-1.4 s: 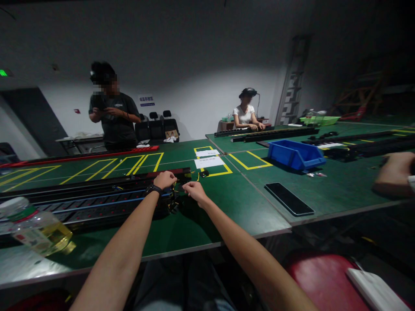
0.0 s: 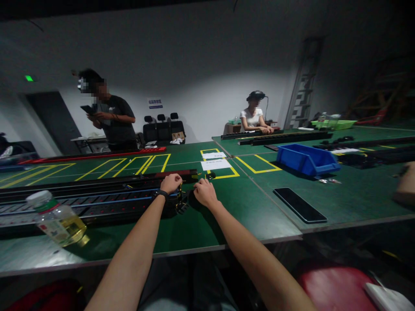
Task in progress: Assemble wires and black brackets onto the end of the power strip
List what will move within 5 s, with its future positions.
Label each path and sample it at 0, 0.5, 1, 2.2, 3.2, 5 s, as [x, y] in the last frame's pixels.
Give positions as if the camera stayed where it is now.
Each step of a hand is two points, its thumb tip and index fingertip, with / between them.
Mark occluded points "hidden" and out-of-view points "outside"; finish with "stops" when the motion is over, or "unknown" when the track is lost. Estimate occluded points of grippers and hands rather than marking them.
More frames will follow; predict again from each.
left hand: [181, 180]/[181, 181] [181, 180]/[181, 181] [182, 181]/[182, 181] [180, 179]/[183, 180] [168, 185]/[171, 184] [168, 185]/[170, 187]
right hand: [196, 188]/[195, 188] [201, 187]/[202, 189] [192, 188]/[193, 189] [188, 191]/[184, 181] [208, 185]/[202, 182] unknown

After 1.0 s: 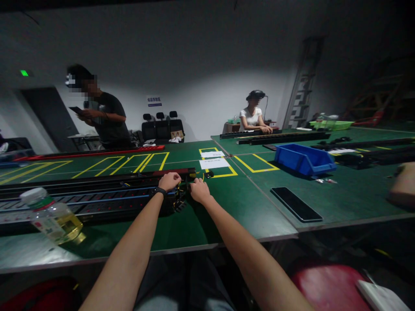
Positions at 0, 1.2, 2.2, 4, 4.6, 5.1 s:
left hand: [180, 179]/[180, 180] [178, 177]/[181, 178] [166, 183]/[169, 182] [166, 183]/[167, 186] stops
right hand: [190, 187]/[191, 188] [186, 190]/[182, 180] [206, 183]/[200, 181] unknown

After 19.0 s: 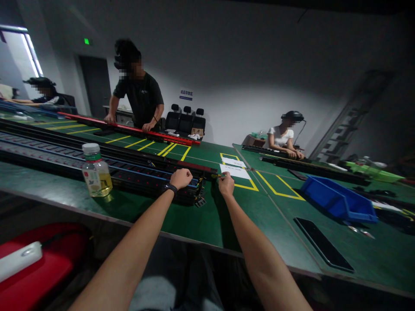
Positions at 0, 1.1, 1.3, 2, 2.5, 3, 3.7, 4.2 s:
black connector with yellow wire: [222, 177] [230, 179] [230, 178] [226, 179] [225, 179] [221, 179] stops
left hand: [190, 177]/[191, 179] [190, 177]/[191, 179] [190, 177]/[191, 179] [190, 177]/[191, 179] [189, 177]/[190, 179] [189, 177]/[190, 179] [194, 176]/[196, 177] [184, 211]/[177, 216]
right hand: [221, 179]/[221, 173] [228, 183]/[230, 179] [230, 181]/[232, 181] [224, 181]/[224, 182] [222, 181]/[222, 183] [227, 177]/[227, 176] [202, 189]/[202, 193] [202, 188]/[202, 196]

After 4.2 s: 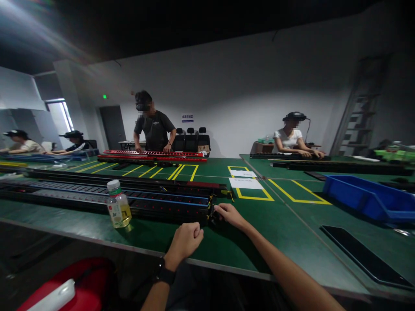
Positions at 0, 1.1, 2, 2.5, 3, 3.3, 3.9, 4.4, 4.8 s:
black end bracket: [217, 217] [228, 213] hidden hidden hidden [239, 217] stops
right hand: [214, 206]/[216, 215] [234, 204]/[235, 209] [217, 216]/[212, 213] [215, 215]/[213, 213] [212, 216]/[209, 215] [210, 215]/[208, 216] [209, 216]/[206, 216] [212, 215]/[205, 216] [213, 214]/[205, 211]

